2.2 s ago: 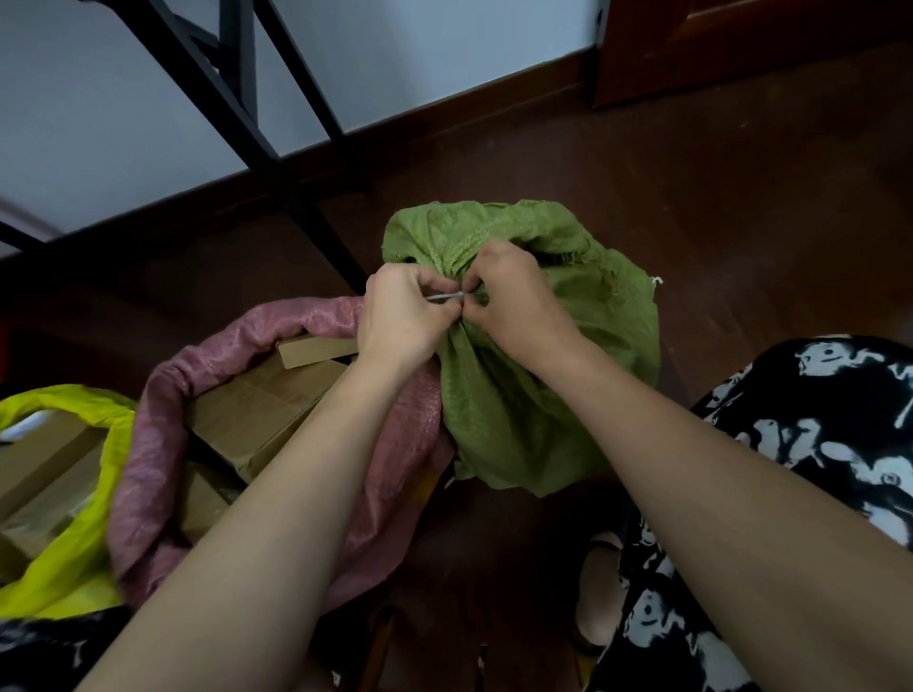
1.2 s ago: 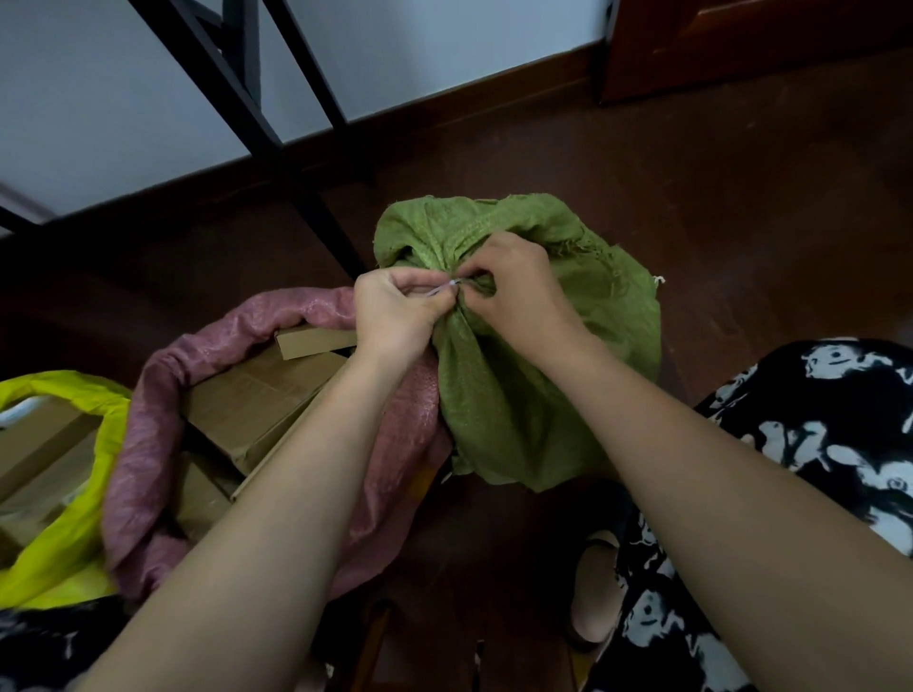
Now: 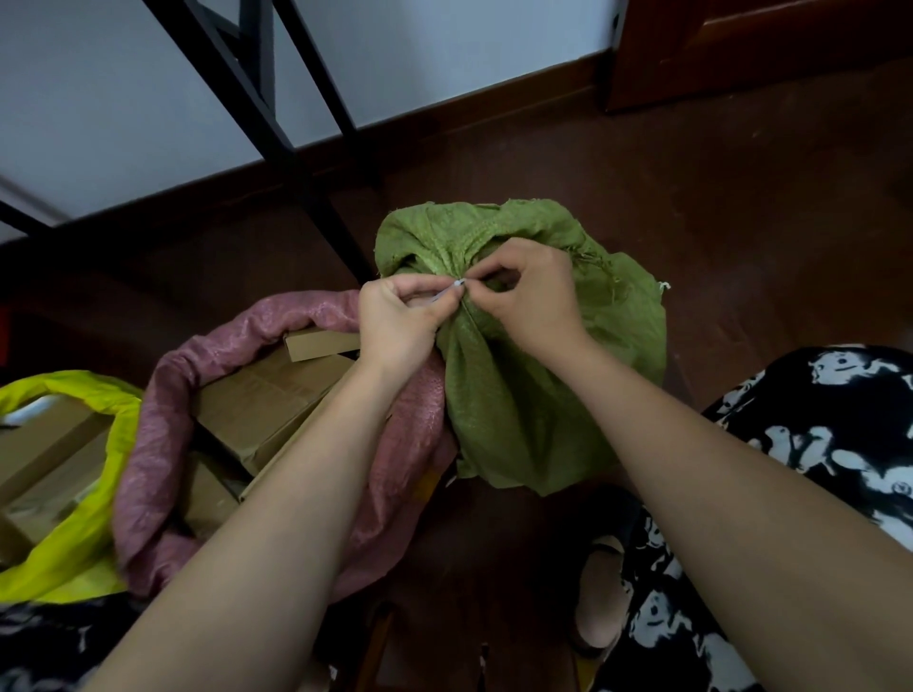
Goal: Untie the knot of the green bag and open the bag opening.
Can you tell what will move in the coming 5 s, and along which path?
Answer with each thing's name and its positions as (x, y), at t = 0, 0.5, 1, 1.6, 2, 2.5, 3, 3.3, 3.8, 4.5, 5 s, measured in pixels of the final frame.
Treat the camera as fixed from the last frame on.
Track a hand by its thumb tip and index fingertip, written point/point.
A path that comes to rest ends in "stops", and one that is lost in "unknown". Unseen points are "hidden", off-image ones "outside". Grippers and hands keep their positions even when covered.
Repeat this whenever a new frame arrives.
white zip tie: (456, 284) (452, 281) (446, 282) (451, 272) (448, 273) (455, 267) (441, 270) (413, 268) (322, 200) hidden hidden
left hand: (461, 290)/(453, 284) (456, 290)/(451, 279) (457, 284)/(452, 274) (450, 286)/(447, 277) (453, 283)/(449, 269) (449, 280)/(446, 272) (441, 282)/(440, 274) (415, 277)/(416, 271) (237, 156)/(227, 140) unknown
right hand: (467, 282)/(468, 275) (472, 275)/(471, 268) (466, 274)/(463, 267) (474, 269)/(473, 260) (465, 270)/(463, 265) (482, 257)/(471, 257) (471, 250)/(473, 251) (492, 242)/(491, 233) (404, 146)/(391, 137) unknown

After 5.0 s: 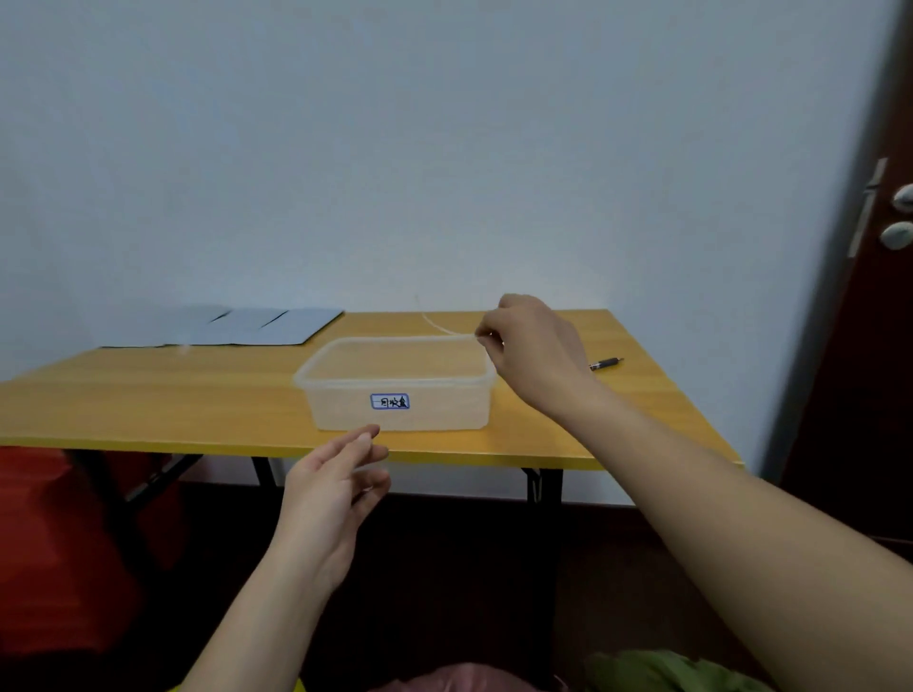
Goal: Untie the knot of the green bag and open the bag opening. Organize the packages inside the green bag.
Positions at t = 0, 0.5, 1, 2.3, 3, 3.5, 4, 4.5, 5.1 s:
green woven bag: (663, 675) (663, 675) (663, 675) outside outside outside outside outside outside
left hand: (366, 433)/(380, 423) (385, 459)/(394, 450) (604, 662)/(611, 659) (694, 618)/(731, 620) outside outside outside (593, 681)/(529, 686) outside
right hand: (491, 326)/(483, 335) (500, 352)/(486, 349) (734, 681)/(722, 656) outside outside outside outside outside outside

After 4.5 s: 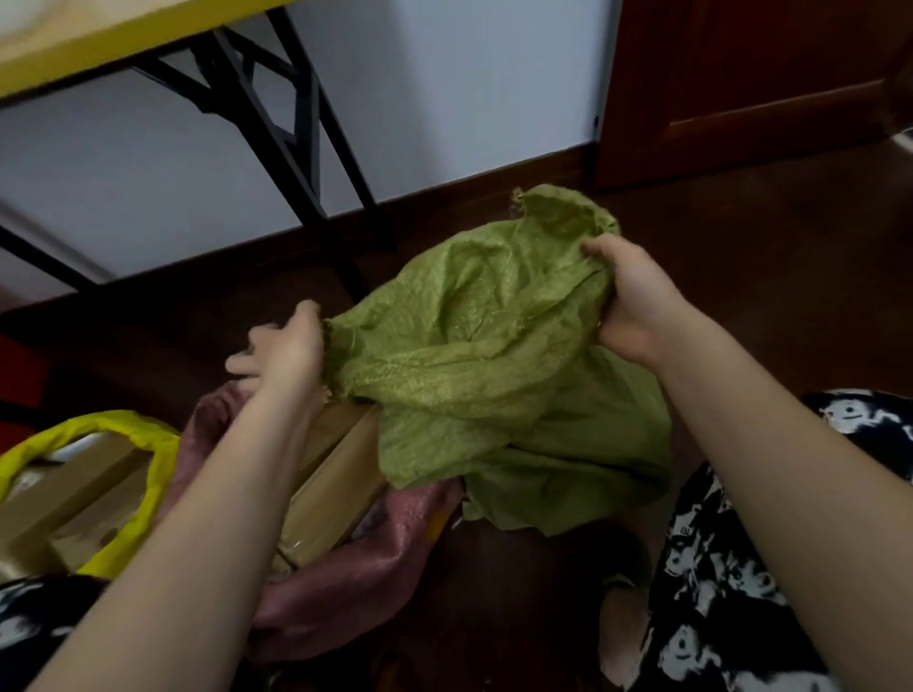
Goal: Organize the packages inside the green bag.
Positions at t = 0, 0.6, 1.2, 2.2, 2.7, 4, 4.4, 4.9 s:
green woven bag: (506, 364) (510, 392) (483, 396) (514, 370) (577, 332) (602, 318) (591, 335) (597, 336)
left hand: (313, 302)/(270, 332) (353, 355)/(366, 336) (390, 337)/(387, 323) (374, 337)/(402, 332) (401, 349)/(352, 327) (476, 239)/(491, 234) (456, 228)/(468, 236) (434, 295)/(446, 295)
right hand: (576, 244)/(556, 252) (622, 409)/(634, 363) (519, 396)/(543, 295) (625, 225)/(605, 220) (738, 162)/(707, 161) (614, 210)/(593, 227) (598, 278)/(603, 213) (650, 245)/(620, 220)

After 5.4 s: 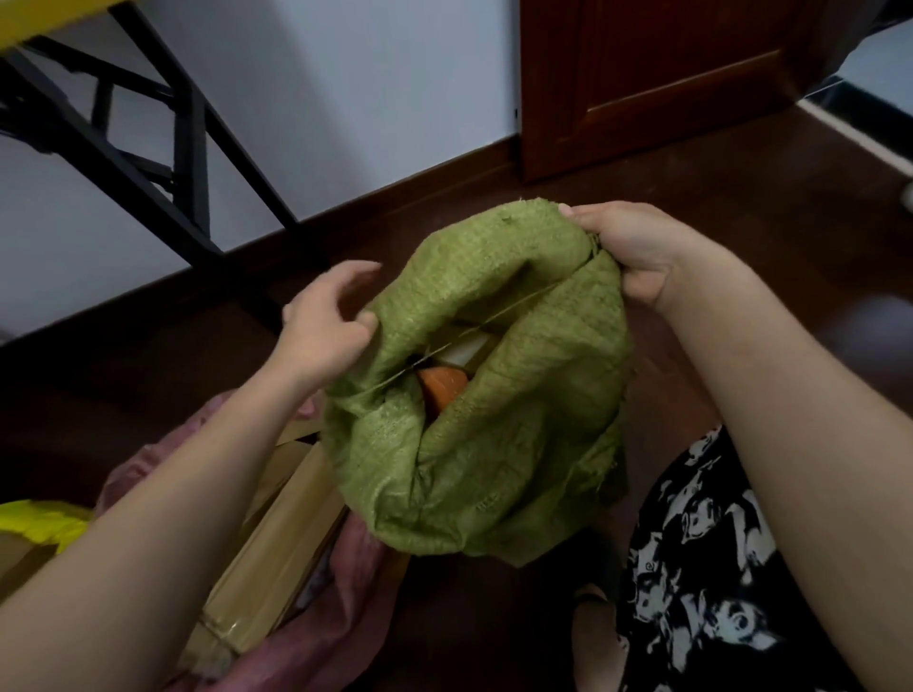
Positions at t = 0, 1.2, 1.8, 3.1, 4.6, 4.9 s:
green woven bag: (482, 388) (492, 401) (506, 409) (491, 402) (474, 393) (477, 392)
left hand: (377, 307)/(389, 273) (420, 299)/(412, 319) (408, 294)/(356, 274) (314, 349)/(332, 347) (319, 410)/(332, 412) (283, 404)/(314, 389)
right hand: (551, 212)/(527, 222) (552, 206)/(550, 228) (546, 243)/(560, 272) (550, 274)/(544, 255) (631, 241)/(603, 247) (651, 261)/(608, 266)

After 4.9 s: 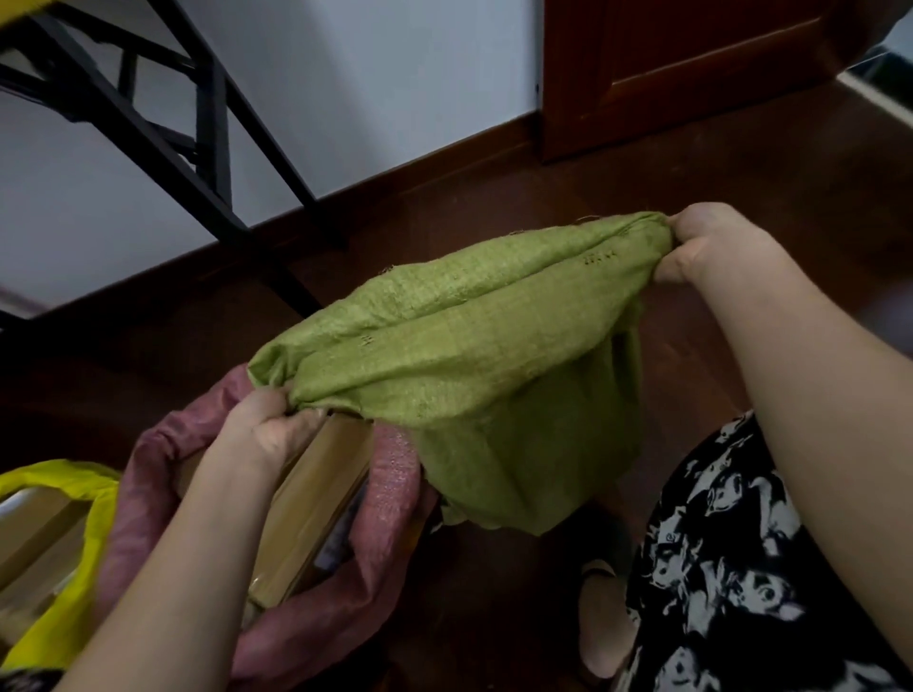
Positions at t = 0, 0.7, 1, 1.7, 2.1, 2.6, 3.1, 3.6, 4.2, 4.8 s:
green woven bag: (492, 364) (488, 373) (498, 370) (494, 371) (496, 380) (492, 375) (495, 374) (492, 370) (493, 379) (497, 384)
left hand: (302, 372)/(333, 358) (274, 394)/(331, 371) (293, 392)/(317, 399) (332, 374)/(378, 384) (340, 361)/(383, 385) (346, 425)/(363, 406) (385, 394)/(403, 394) (368, 407)/(377, 410) (365, 380)/(390, 375) (347, 415)/(372, 413)
right hand: (674, 234)/(629, 239) (633, 243)/(610, 254) (642, 239)/(611, 245) (602, 205)/(611, 226) (573, 291)/(630, 310) (669, 283)/(625, 281) (584, 299)/(636, 263) (633, 319)/(629, 304) (619, 285)/(622, 288) (639, 310)/(616, 309)

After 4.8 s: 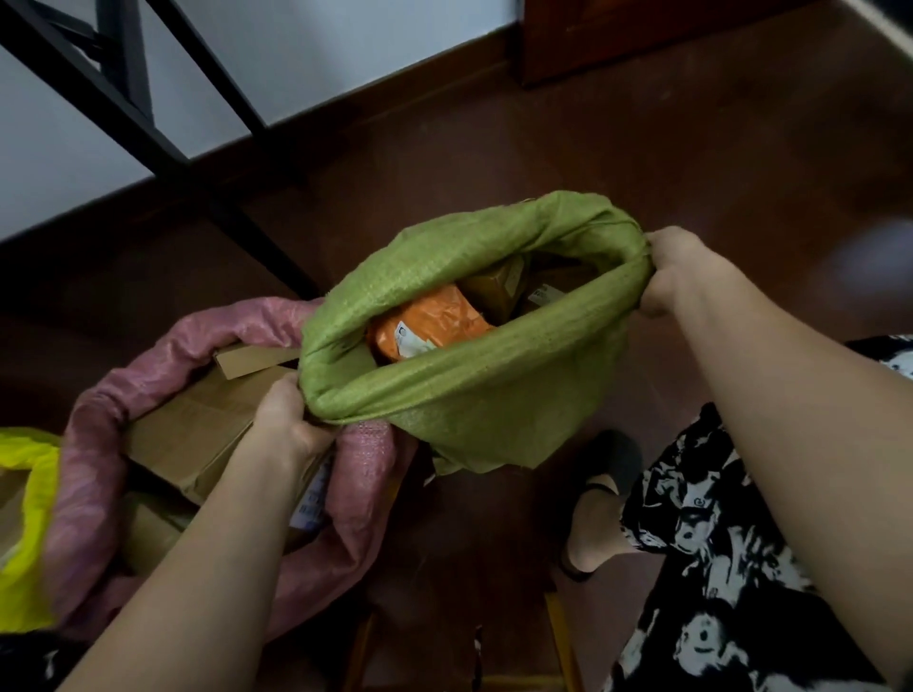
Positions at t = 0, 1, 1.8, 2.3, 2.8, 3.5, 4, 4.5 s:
green woven bag: (478, 331) (478, 332) (489, 327) (502, 335) (500, 338) (492, 334) stops
left hand: (314, 369)/(343, 366) (370, 210)/(389, 225) (408, 209)/(411, 214) (421, 260)/(399, 225) (418, 227)/(412, 245) (383, 239)/(392, 270) (364, 293)/(360, 299) (367, 269)/(352, 296)
right hand: (632, 247)/(607, 246) (572, 239)/(563, 244) (577, 183)/(585, 178) (540, 186)/(528, 203) (566, 202)/(551, 189) (532, 165)/(532, 191) (548, 166)/(551, 199) (560, 189)/(590, 187)

